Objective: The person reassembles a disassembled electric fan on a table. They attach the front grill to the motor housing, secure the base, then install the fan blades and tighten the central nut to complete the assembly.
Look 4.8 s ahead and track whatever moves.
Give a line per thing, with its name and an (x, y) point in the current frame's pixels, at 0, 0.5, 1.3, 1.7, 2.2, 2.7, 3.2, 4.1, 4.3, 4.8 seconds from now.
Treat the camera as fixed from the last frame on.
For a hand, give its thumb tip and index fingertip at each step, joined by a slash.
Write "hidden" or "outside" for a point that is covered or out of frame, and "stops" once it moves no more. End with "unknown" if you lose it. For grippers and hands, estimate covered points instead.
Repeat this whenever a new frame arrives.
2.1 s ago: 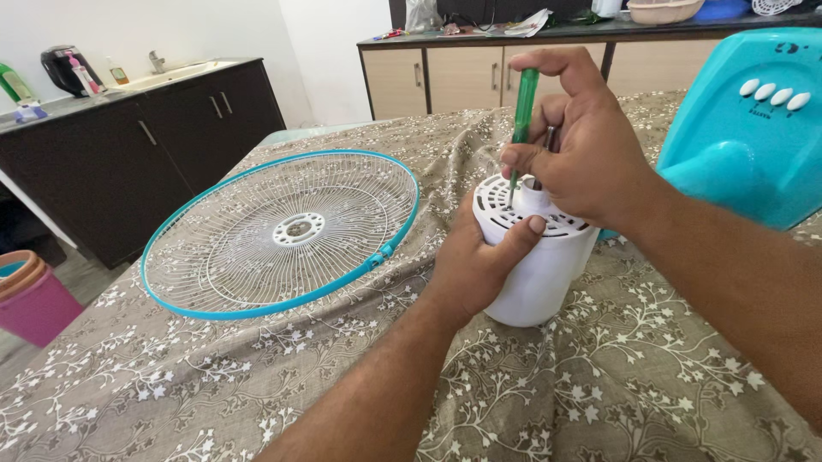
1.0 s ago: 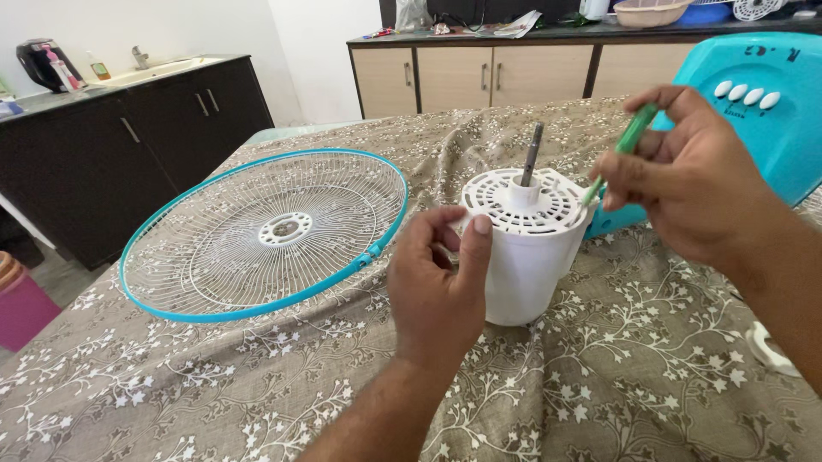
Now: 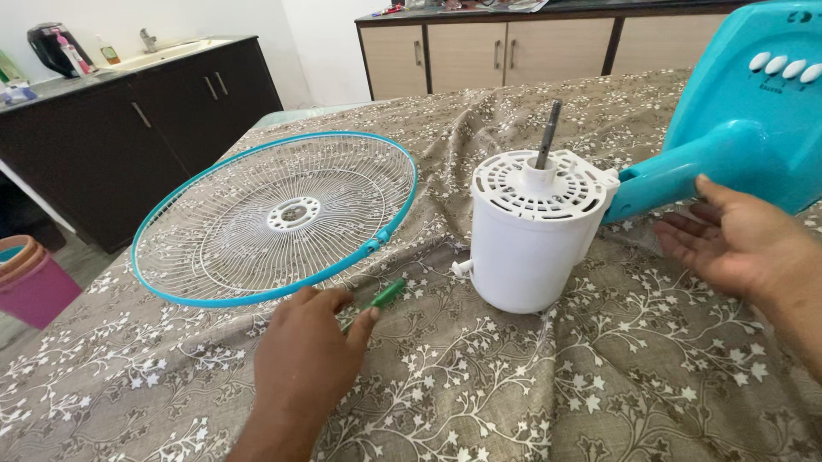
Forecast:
turquoise fan stand with white motor housing: (674, 177) (664, 178) (634, 164) (634, 154) (658, 156) stops
white wire fan grill with turquoise rim: (293, 214) (293, 214) (293, 214) (293, 214) (293, 214) (284, 217) (265, 211) (505, 45) (517, 86) (511, 129)
left hand: (377, 312)/(354, 297) (578, 265)/(489, 186) (524, 213)/(475, 153) (467, 206)/(434, 196) (286, 257)/(303, 278) (273, 264)/(287, 274) (234, 263)/(243, 284) (332, 158)/(340, 161) (352, 173)/(354, 177) (346, 170)/(338, 177)
right hand: (701, 178)/(680, 198) (686, 145)/(656, 165) (669, 139)/(645, 164) (661, 146)/(638, 167) (642, 166)/(628, 188) (643, 178)/(635, 196) (575, 217)/(565, 239) outside/(765, 2) (803, 64)/(705, 51) (791, 81)/(684, 96)

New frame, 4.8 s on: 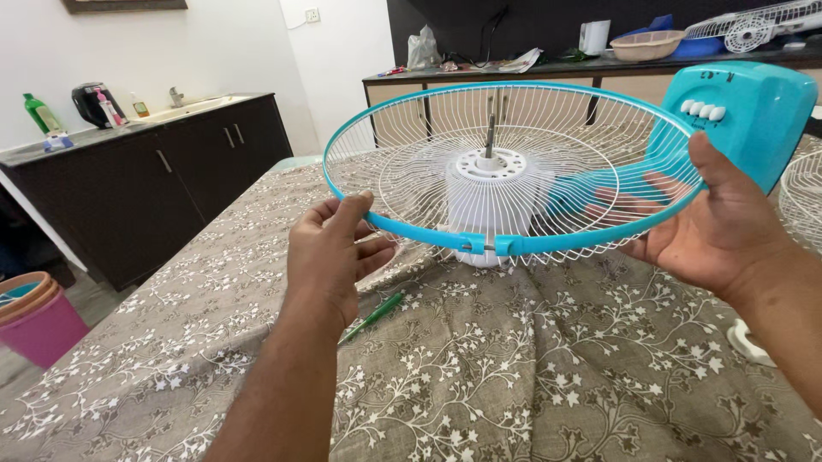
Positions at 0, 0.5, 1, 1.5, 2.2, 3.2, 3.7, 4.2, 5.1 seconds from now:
white plastic ring nut: (750, 343) (750, 343) (750, 343) (750, 343) (754, 284) (552, 121) (539, 148) (535, 154) (482, 127)
left hand: (364, 196)/(356, 204) (355, 190)/(344, 203) (362, 149)/(339, 146) (378, 135)/(369, 146) (429, 122)/(413, 132) (363, 148)/(340, 133) (341, 146)/(336, 149) (468, 189)/(459, 156) (466, 205)/(460, 168)
right hand: (693, 130)/(630, 141) (703, 124)/(648, 137) (681, 124)/(695, 110) (727, 238)/(759, 228) (734, 290)/(746, 265) (559, 143)/(560, 121) (548, 172)/(544, 149) (543, 177)/(543, 150) (489, 134)/(492, 122)

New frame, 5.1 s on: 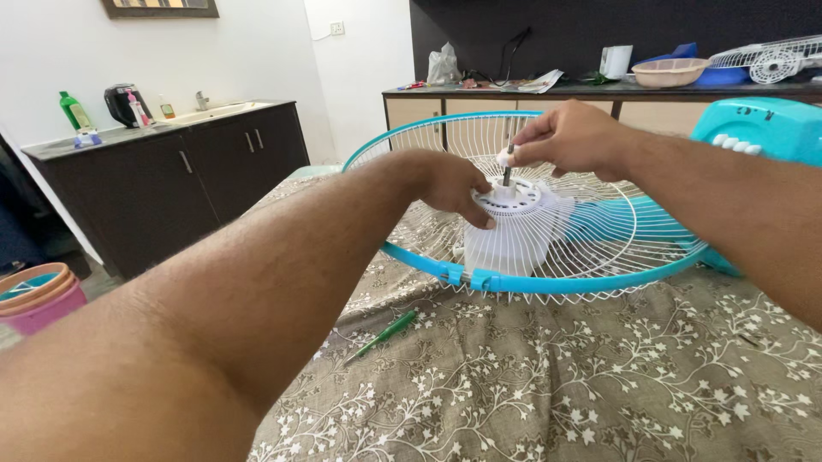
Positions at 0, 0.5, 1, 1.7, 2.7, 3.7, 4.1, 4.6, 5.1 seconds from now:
white plastic ring nut: (511, 158) (508, 186) stops
right hand: (513, 162)/(516, 150) (511, 198)/(524, 187) (522, 206)/(528, 182) (530, 214)/(532, 175) (529, 217)/(528, 189) (526, 212)/(518, 154) (533, 213)/(521, 179) (531, 211)/(526, 168) (536, 214)/(534, 196)

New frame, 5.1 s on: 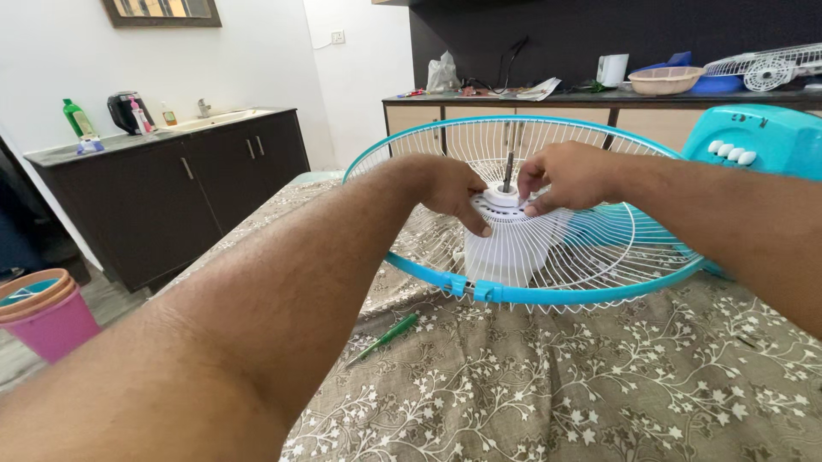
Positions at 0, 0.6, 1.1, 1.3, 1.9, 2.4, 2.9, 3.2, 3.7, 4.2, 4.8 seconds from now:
left hand: (485, 240)/(476, 209) (484, 241)/(478, 210) (485, 242)/(477, 211) (485, 243)/(479, 211) (484, 242)/(476, 211) (483, 242)/(477, 212) (485, 243)/(482, 192) (484, 243)/(485, 197) (483, 243)/(485, 189) (480, 246)/(481, 194) (483, 247)/(473, 207)
right hand: (531, 218)/(529, 201) (528, 219)/(515, 181) (527, 218)/(512, 169) (526, 220)/(524, 196) (520, 221)/(501, 182) (527, 219)/(530, 202) (527, 218)/(505, 180) (527, 217)/(522, 190) (529, 219)/(518, 182) (533, 222)/(502, 183) (502, 216)/(541, 199)

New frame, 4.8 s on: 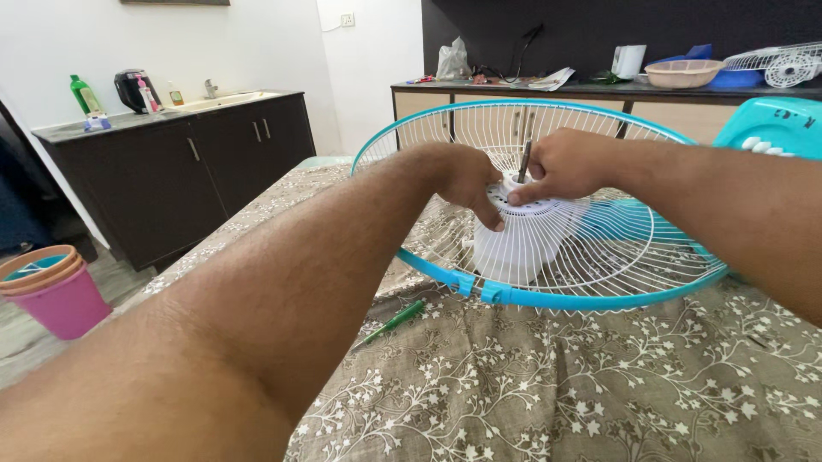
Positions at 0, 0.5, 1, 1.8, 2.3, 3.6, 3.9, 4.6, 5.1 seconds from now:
left hand: (494, 235)/(485, 194) (496, 236)/(490, 199) (494, 238)/(489, 202) (493, 237)/(485, 195) (493, 239)/(488, 206) (492, 241)/(487, 199) (494, 240)/(488, 197) (491, 241)/(486, 198) (493, 240)/(489, 152)
right hand: (515, 204)/(555, 188) (523, 204)/(506, 176) (530, 201)/(517, 171) (506, 207)/(548, 188) (522, 202)/(508, 175) (498, 201)/(539, 186) (492, 198)/(539, 184) (530, 211)/(539, 181) (523, 206)/(530, 185)

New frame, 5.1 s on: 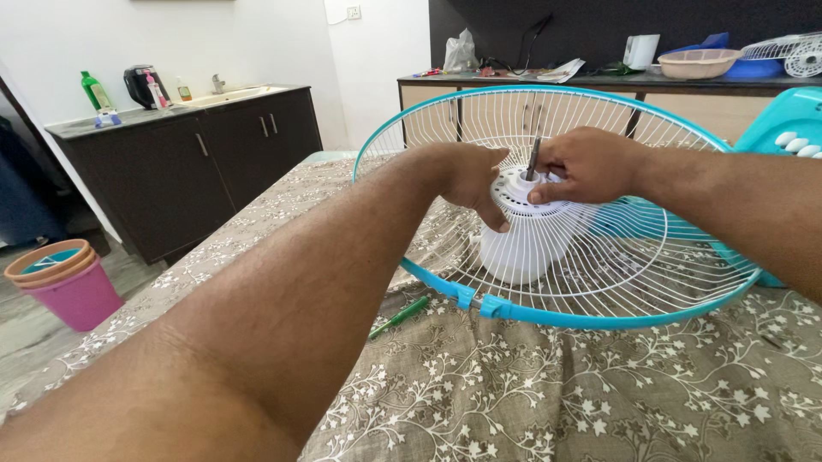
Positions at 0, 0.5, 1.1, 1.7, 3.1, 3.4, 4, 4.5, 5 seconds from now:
turquoise fan stand with white motor housing: (655, 219) (655, 219) (655, 219) (655, 219) (655, 219) (689, 224) (700, 227) (692, 216) (668, 217)
white plastic ring nut: (528, 184) (530, 181) (530, 181) (531, 185) (547, 193) stops
left hand: (500, 236)/(498, 146) (500, 235)/(498, 143) (498, 233)/(499, 143) (499, 236)/(489, 152) (483, 218)/(469, 151) (453, 208)/(422, 146) (406, 168)/(368, 164) (398, 145)/(395, 158) (405, 162)/(396, 161)
right hand: (531, 201)/(538, 180) (529, 200)/(542, 180) (519, 199)/(549, 183) (522, 201)/(519, 170) (596, 173)/(619, 146) (689, 172)/(712, 109) (715, 173)/(704, 135) (715, 149)/(701, 169) (692, 168)/(685, 182)

